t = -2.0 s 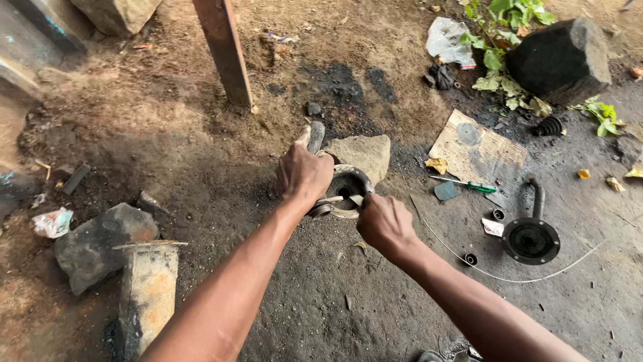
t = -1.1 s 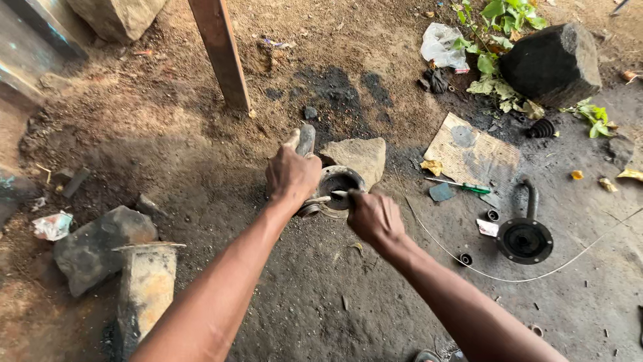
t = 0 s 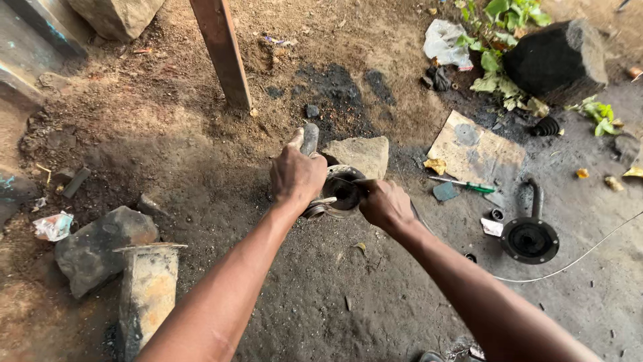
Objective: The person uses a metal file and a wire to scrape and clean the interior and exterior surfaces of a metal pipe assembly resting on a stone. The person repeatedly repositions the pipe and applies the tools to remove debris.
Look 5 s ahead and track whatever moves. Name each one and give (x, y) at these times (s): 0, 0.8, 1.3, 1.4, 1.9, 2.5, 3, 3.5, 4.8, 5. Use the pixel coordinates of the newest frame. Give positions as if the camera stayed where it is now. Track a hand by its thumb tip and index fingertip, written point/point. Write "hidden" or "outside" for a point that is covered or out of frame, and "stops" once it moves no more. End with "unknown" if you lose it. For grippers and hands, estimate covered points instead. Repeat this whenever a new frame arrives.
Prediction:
metal pipe assembly with pale round flange: (334, 182) (332, 186) (337, 180) (337, 180) (340, 182) (340, 188) (344, 196) (348, 194) (330, 187) (328, 185)
flat metal file: (359, 182) (354, 204) (347, 204) (349, 205) (371, 193) hidden hidden hidden (357, 192) (342, 189)
left hand: (308, 166)/(294, 137) (307, 166)/(297, 134) (317, 162)/(313, 144) (316, 162)/(314, 153) (316, 160)/(311, 156) (319, 166)/(314, 144) (328, 172)/(323, 136) (331, 171)/(325, 144) (302, 172)/(292, 140) (303, 174)/(292, 154)
right hand: (362, 188)/(356, 188) (368, 205)/(366, 205) (351, 209)/(342, 206) (355, 209)/(343, 201) (387, 188)/(376, 193) (361, 194)/(377, 187) (346, 214)/(357, 203) (349, 194)/(377, 201) (370, 193)/(375, 197) (347, 185)/(356, 185)

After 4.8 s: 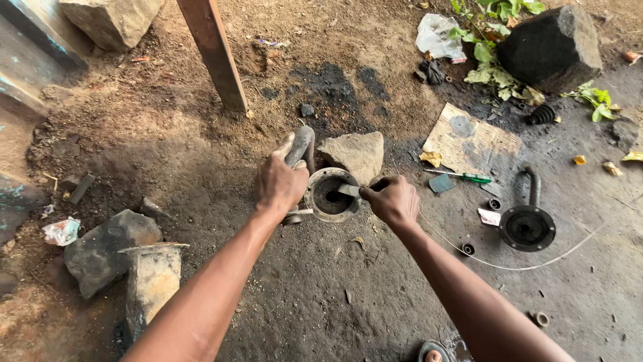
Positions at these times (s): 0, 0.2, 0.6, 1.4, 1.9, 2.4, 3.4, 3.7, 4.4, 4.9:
metal pipe assembly with pale round flange: (323, 186) (321, 184) (324, 185) (328, 184) (328, 186) (333, 186) (334, 187) (334, 187) (330, 186) (341, 192)
flat metal file: (352, 190) (336, 187) (340, 203) (351, 197) (341, 193) (352, 203) (339, 200) (348, 206) (343, 199) (346, 205)
left hand: (294, 172)/(284, 142) (296, 174)/(285, 155) (302, 170)/(297, 167) (309, 171)/(295, 147) (308, 170)/(298, 154) (311, 171)/(304, 162) (313, 173)/(310, 176) (310, 171)/(305, 169) (309, 171)/(302, 165) (321, 177)/(307, 140)
right hand: (364, 190)/(370, 194) (341, 183)/(350, 183) (343, 199)/(351, 193) (351, 198)/(347, 196) (348, 191)/(338, 180) (352, 196)/(356, 200) (346, 201)/(347, 197) (367, 204)/(357, 206) (355, 197)/(348, 192) (354, 209)/(349, 213)

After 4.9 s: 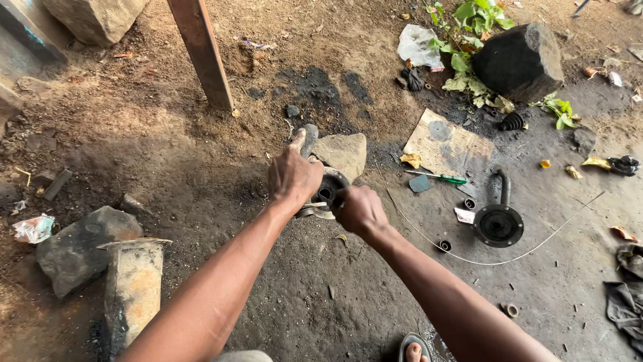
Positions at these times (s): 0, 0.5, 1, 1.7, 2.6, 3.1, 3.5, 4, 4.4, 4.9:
metal pipe assembly with pale round flange: (327, 184) (329, 185) (316, 179) (311, 177) (318, 182) stops
flat metal file: (332, 199) (335, 205) (326, 191) (315, 199) (340, 195) (333, 192) hidden hidden hidden hidden
left hand: (308, 169)/(294, 133) (311, 167)/(301, 148) (293, 162)/(282, 141) (285, 157)/(281, 140) (294, 162)/(285, 135) (297, 167)/(289, 138) (293, 166)/(283, 138) (297, 167)/(287, 146) (304, 172)/(292, 135) (297, 170)/(286, 151)
right hand: (339, 202)/(335, 206) (338, 200)/(339, 194) (333, 191)/(335, 191) (339, 197)/(320, 196) (345, 194)/(334, 190) (349, 189)/(328, 184) (335, 185)/(325, 179) (336, 185)/(329, 182) (349, 202)/(343, 202) (344, 191)/(335, 189)

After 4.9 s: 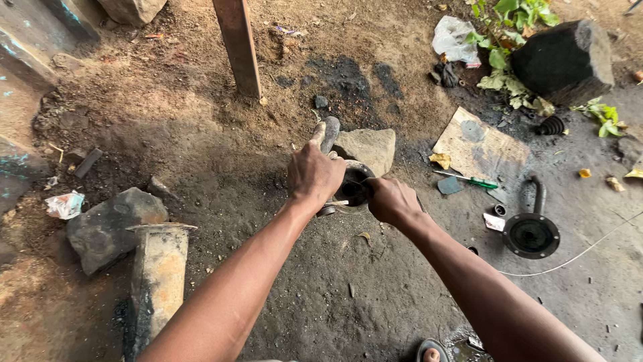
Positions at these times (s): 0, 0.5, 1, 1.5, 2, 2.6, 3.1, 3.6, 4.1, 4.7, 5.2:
metal pipe assembly with pale round flange: (348, 179) (344, 179) (344, 180) (343, 179) (344, 178) (353, 178) (358, 170) (360, 175) (367, 180) (367, 184) (362, 186)
left hand: (328, 166)/(317, 145) (325, 164)/(314, 145) (326, 164)/(312, 140) (325, 165)/(311, 138) (324, 163)/(309, 135) (333, 168)/(323, 137) (348, 173)/(342, 153) (347, 178)/(340, 163) (357, 186)/(346, 151) (349, 181)/(340, 171) (341, 179)/(330, 156)
right hand: (373, 190)/(363, 186) (367, 181)/(354, 173) (369, 180)/(349, 175) (365, 180)/(353, 170) (371, 176)/(351, 165) (366, 190)/(373, 187) (367, 201)/(377, 192) (375, 194)/(381, 192) (352, 206)/(361, 210) (357, 206)/(361, 207) (359, 214)/(361, 224)

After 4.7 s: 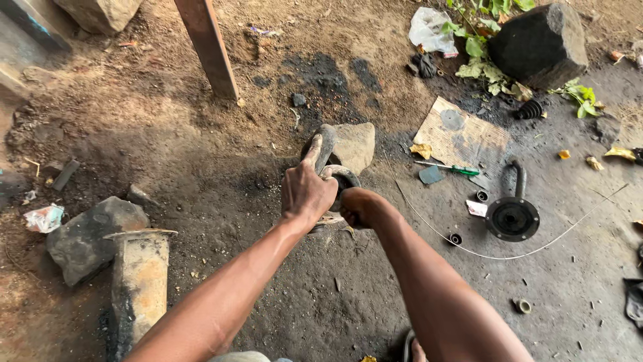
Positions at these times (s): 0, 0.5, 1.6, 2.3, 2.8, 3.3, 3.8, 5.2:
metal pipe assembly with pale round flange: (340, 181) (334, 183) (323, 184) (323, 183) (325, 180) (327, 181) (330, 174) (330, 171)
left hand: (321, 180)/(313, 171) (312, 178)/(302, 156) (303, 170)/(293, 157) (304, 176)/(295, 160) (308, 178)/(298, 145) (311, 173)/(301, 144) (316, 170)/(309, 156) (302, 158)/(296, 154)
right hand: (337, 203)/(341, 205) (340, 212)/(342, 221) (346, 191)/(350, 192) (334, 193)/(341, 202) (328, 191)/(344, 191) (345, 197)/(344, 199) (332, 192)/(329, 185) (435, 218)/(435, 213)

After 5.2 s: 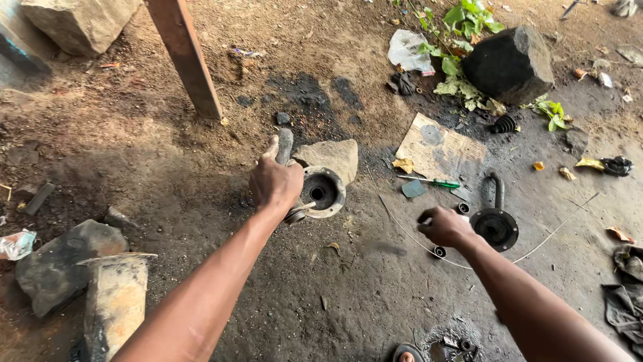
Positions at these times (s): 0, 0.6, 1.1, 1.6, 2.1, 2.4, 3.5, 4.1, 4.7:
metal pipe assembly with pale round flange: (312, 184) (316, 188) (319, 191) (316, 206) (312, 191) (312, 194) (306, 187) (309, 186) (312, 194)
long thin wire: (468, 267) (504, 251) (511, 254) (303, 178) (310, 269) (338, 298) (168, 246) (501, 127) (383, 113)
left hand: (284, 172)/(279, 168) (293, 176)/(282, 166) (298, 177)/(288, 165) (315, 174)/(285, 150) (288, 181)/(276, 153) (286, 186)/(271, 146) (280, 170)/(267, 146) (281, 178)/(279, 177) (294, 185)/(294, 145)
right hand: (418, 227)/(418, 222) (380, 198)/(389, 197) (385, 190)/(386, 189) (318, 122)/(311, 125) (393, 137)/(383, 148) (382, 222)/(384, 228) (311, 230)/(308, 234) (452, 154)/(450, 163) (353, 226)/(341, 231)

